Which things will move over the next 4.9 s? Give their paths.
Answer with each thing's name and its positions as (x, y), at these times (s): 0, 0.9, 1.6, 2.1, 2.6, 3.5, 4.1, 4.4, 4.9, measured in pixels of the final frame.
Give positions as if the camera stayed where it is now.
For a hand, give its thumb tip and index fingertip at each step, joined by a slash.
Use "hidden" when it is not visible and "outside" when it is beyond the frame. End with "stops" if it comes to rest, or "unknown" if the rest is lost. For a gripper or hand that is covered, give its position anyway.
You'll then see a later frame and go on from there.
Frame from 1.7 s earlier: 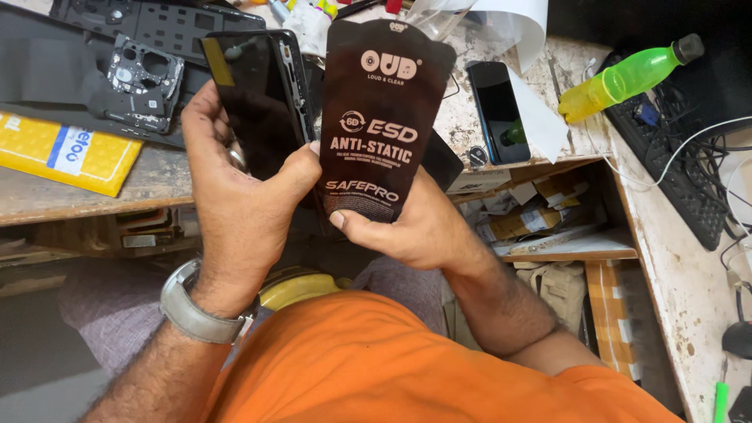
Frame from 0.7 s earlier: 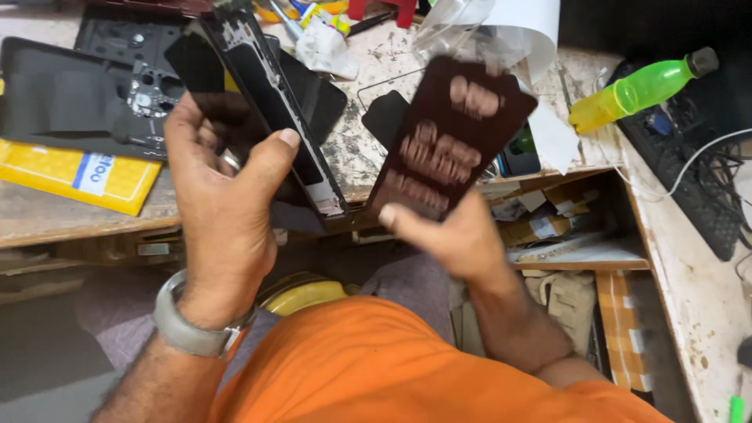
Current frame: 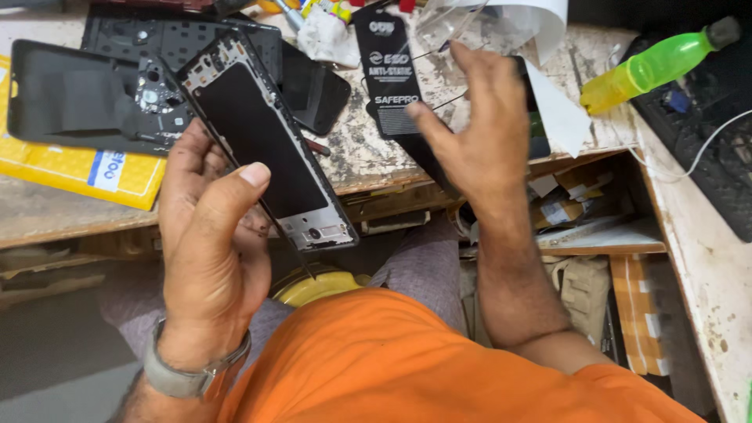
opened phone body with exposed battery and circuit board: (264, 141) (261, 155) (204, 176) (202, 182) (223, 194) (297, 158) (307, 167) (344, 159) (314, 228)
black phone display panel with copper backing: (217, 153) (217, 152) hidden hidden hidden (258, 164) (275, 185) (312, 170) (280, 237)
left hand: (252, 166)/(230, 101) (279, 177)/(211, 88) (209, 229)/(232, 92) (214, 242)/(243, 92) (223, 249)/(249, 98) (316, 186)/(271, 115) (338, 194)/(253, 121) (183, 161)/(281, 103) (188, 168)/(327, 172)
right hand: (412, 105)/(449, 47) (309, 216)/(313, 171) (354, 237)/(333, 225) (347, 241)/(333, 236) (351, 256)/(326, 232) (342, 234)/(331, 170) (329, 252)/(330, 206) (352, 238)/(346, 221) (322, 316)/(311, 238)

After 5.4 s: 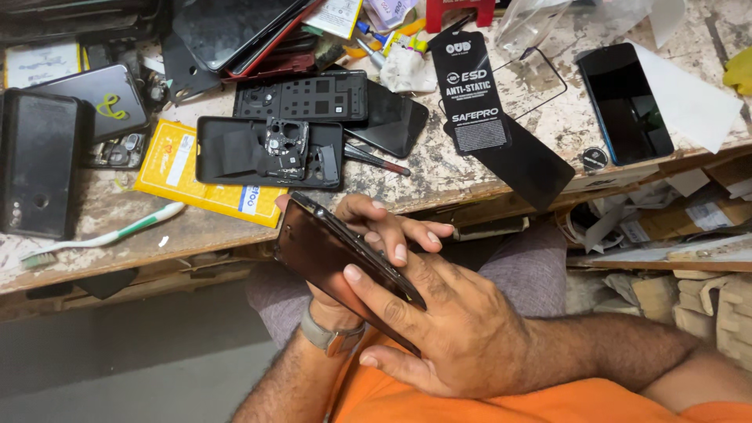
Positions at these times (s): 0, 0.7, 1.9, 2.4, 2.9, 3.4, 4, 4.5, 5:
opened phone body with exposed battery and circuit board: (362, 253) (353, 259) (350, 279) (360, 260) (383, 248) (369, 247) (370, 241) (361, 209) (354, 226)
black phone display panel with copper backing: (335, 270) (316, 276) hidden (338, 268) (358, 268) (342, 267) (349, 270) (325, 218) (353, 224)
left hand: (293, 214)/(376, 218) (285, 200)/(371, 229) (316, 237)/(381, 245) (332, 273)/(358, 198) (337, 255)/(357, 187) (320, 255)/(350, 206) (330, 240)/(352, 199) (330, 208)/(319, 186) (254, 210)/(361, 177)
right hand: (369, 368)/(352, 275) (360, 355)/(345, 276) (358, 318)/(334, 269) (369, 285)/(364, 238) (388, 245)/(378, 215) (371, 247)/(362, 212) (381, 237)/(365, 210) (385, 283)/(388, 250) (415, 258)/(398, 254)

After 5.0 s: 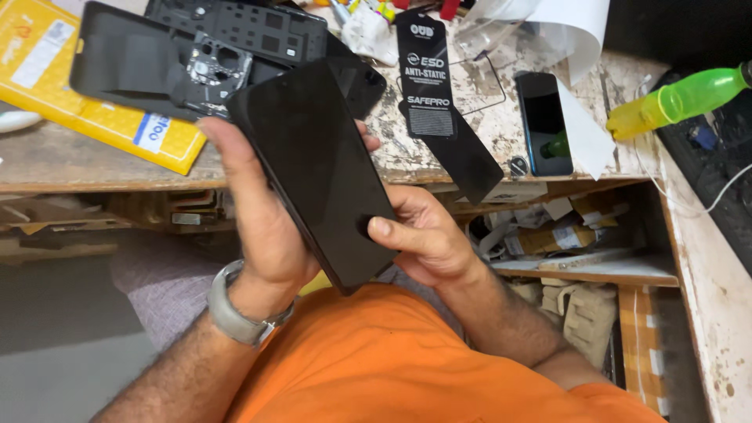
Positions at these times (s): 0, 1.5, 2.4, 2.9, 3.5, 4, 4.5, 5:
black ESD anti-static screen protector backing sheet: (425, 74) (425, 74) (425, 74) (425, 74) (425, 74) (425, 74) (425, 74) (410, 70)
opened phone body with exposed battery and circuit board: (317, 176) (350, 268) (346, 228) (358, 218) (352, 223) (292, 231) (281, 259) (280, 259)
black phone display panel with copper backing: (317, 174) (375, 259) (373, 226) (390, 201) (380, 207) (329, 238) (303, 278) (303, 282)
left hand: (201, 129)/(336, 123) (340, 177)/(358, 212) (356, 207)/(344, 160) (368, 188)/(355, 150) (351, 191)/(355, 147) (282, 204)/(324, 165) (249, 233)/(301, 220) (257, 233)/(334, 222)
right hand: (375, 223)/(355, 218) (391, 265)/(384, 250) (393, 221)/(351, 166) (392, 239)/(351, 178) (379, 237)/(342, 188) (346, 239)/(358, 192) (396, 110)/(451, 53) (389, 107)/(442, 33)

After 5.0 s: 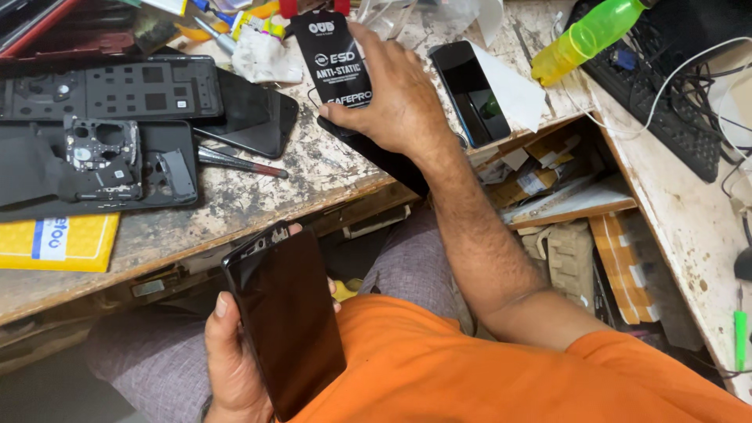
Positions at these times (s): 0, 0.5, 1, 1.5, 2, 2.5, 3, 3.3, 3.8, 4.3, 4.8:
black ESD anti-static screen protector backing sheet: (336, 71) (330, 57) (358, 53) (362, 117) (355, 176) (405, 198) (431, 198) (426, 222) (426, 251) (416, 264) (419, 267)
opened phone body with exposed battery and circuit board: (261, 308) (270, 313) (288, 306) (312, 309) (326, 306) (358, 296) (367, 296) (369, 297) (364, 302) (365, 300) (360, 303)
black phone display panel with copper backing: (291, 323) (298, 315) (312, 340) (337, 307) (349, 310) (371, 296) (376, 294) (375, 298) hidden hidden hidden
left hand: (228, 293)/(306, 250) (232, 287)/(310, 244) (253, 339)/(329, 245) (320, 254)/(359, 232) (327, 235)/(376, 240) (357, 236)/(390, 252) (364, 229)/(396, 253) (365, 232)/(393, 258) (375, 241)/(392, 269) (369, 233)/(389, 269) (364, 233)/(384, 275)
right hand: (327, 114)/(357, 24) (330, 91)/(346, 21) (354, 73)/(370, 34) (360, 166)/(362, 125) (361, 224)/(343, 196) (413, 216)/(400, 199) (400, 228)/(403, 212) (397, 223)/(405, 222) (381, 260)/(374, 245) (376, 263)/(368, 250) (369, 266)/(366, 253)

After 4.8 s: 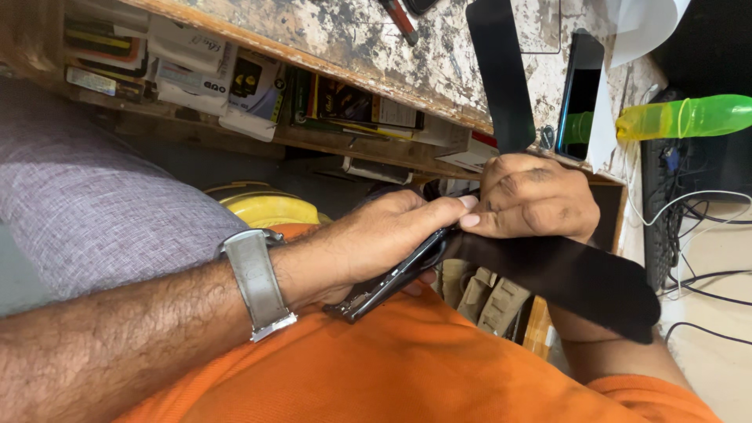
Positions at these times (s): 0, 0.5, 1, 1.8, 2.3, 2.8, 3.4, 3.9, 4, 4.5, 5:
black ESD anti-static screen protector backing sheet: (555, 275) (578, 273) (567, 314) (563, 326) (565, 274) (571, 322) (558, 340) (593, 301) (589, 254) (599, 303) (571, 304)
opened phone body with exposed battery and circuit board: (403, 268) (402, 265) (396, 268) (394, 270) (395, 267) (399, 272) (395, 276) (394, 276) (394, 274) (398, 275) (386, 280)
left hand: (464, 196)/(439, 251) (456, 209)/(442, 255) (454, 217)/(441, 249) (457, 209)/(441, 247) (454, 211)/(436, 253) (459, 228)/(435, 255) (463, 220)/(437, 263) (460, 229)/(424, 266) (454, 226)/(424, 265) (457, 233)/(440, 263) (445, 237)/(430, 258)
right hand: (464, 237)/(473, 221) (428, 266)/(434, 233) (438, 258)/(448, 246) (430, 252)/(443, 246) (477, 277)/(448, 246) (463, 274)/(446, 255) (436, 260)/(442, 254) (462, 261)/(462, 239) (471, 242)/(470, 222) (479, 255)/(473, 241) (441, 268)/(427, 256)

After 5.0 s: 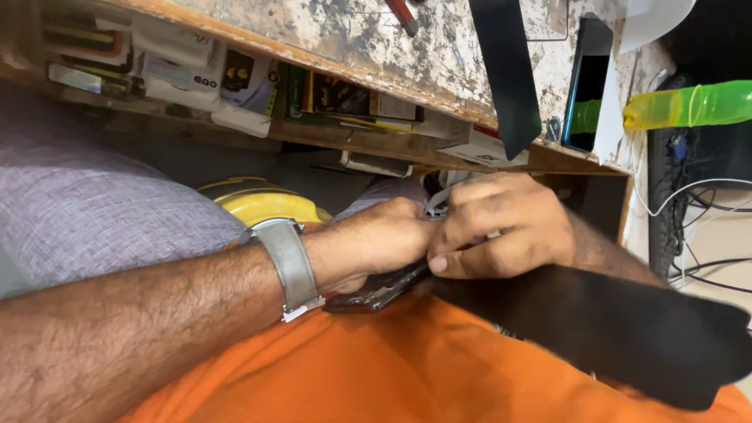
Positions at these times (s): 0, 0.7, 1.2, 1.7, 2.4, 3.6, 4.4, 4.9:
black ESD anti-static screen protector backing sheet: (593, 323) (574, 353) (570, 356) (641, 120) (537, 9) stops
opened phone body with exposed battery and circuit board: (390, 286) (396, 289) (395, 292) (412, 283) (443, 148) (492, 52) (490, 44) (468, 59)
black phone display panel with copper backing: hidden hidden hidden hidden (455, 160) (521, 59) (432, 52) (437, 58)
left hand: (451, 241)/(435, 261) (463, 244)/(447, 264) (454, 244)/(443, 263) (490, 258)/(459, 250) (539, 68)/(482, 20) outside outside outside
right hand: (450, 282)/(435, 269) (460, 287)/(463, 279) (463, 297)/(453, 289) (563, 162)/(590, 107) (584, 127)/(600, 101) (564, 224)/(492, 67) (490, 141)/(435, 106) (501, 132)/(440, 129)

